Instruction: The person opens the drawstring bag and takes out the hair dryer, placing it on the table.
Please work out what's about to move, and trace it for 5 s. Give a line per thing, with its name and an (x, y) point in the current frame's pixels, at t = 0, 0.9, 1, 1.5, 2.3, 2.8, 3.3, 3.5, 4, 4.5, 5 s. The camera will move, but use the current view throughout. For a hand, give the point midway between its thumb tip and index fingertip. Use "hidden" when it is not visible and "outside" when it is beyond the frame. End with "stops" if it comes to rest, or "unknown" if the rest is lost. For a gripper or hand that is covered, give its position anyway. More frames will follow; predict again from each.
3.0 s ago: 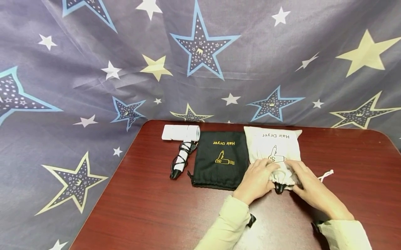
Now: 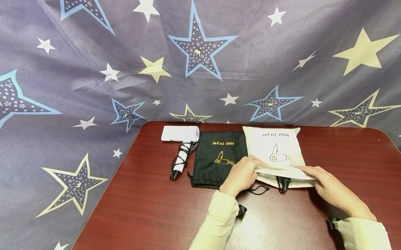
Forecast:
left hand: (253, 168) (258, 172) (259, 173) (265, 180) (266, 180) (272, 185) (274, 186) (275, 186) (274, 180) (253, 146) (247, 142)
right hand: (299, 174) (300, 176) (298, 177) (284, 175) (280, 171) (286, 171) (288, 170) (289, 169) stops

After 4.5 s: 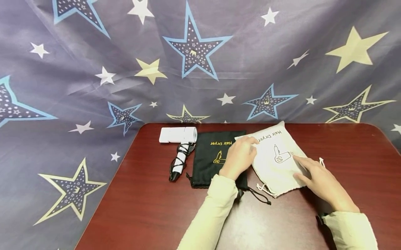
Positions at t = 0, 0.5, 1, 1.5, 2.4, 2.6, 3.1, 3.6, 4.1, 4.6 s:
left hand: (251, 145) (245, 141) (243, 144) (242, 146) (243, 149) (243, 152) (242, 156) (242, 156) stops
right hand: (287, 165) (287, 164) (287, 163) (288, 161) (290, 160) (289, 159) (289, 156) (289, 155) (287, 153) (309, 157)

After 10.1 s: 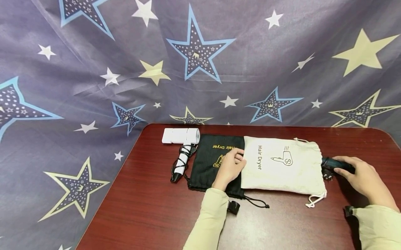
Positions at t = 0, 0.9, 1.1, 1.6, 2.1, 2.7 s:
left hand: (239, 156) (240, 154) (240, 155) (240, 158) (239, 161) (253, 165)
right hand: (325, 163) (324, 161) (325, 161) (334, 165) (342, 168) (324, 162)

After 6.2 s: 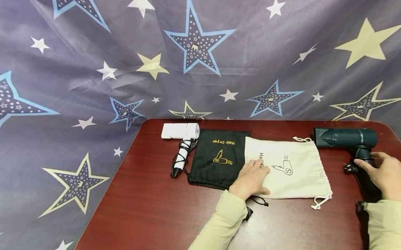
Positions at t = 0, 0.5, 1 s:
dark green hair dryer: (354, 142) (357, 140) (335, 134)
right hand: (357, 156) (359, 154) (339, 150)

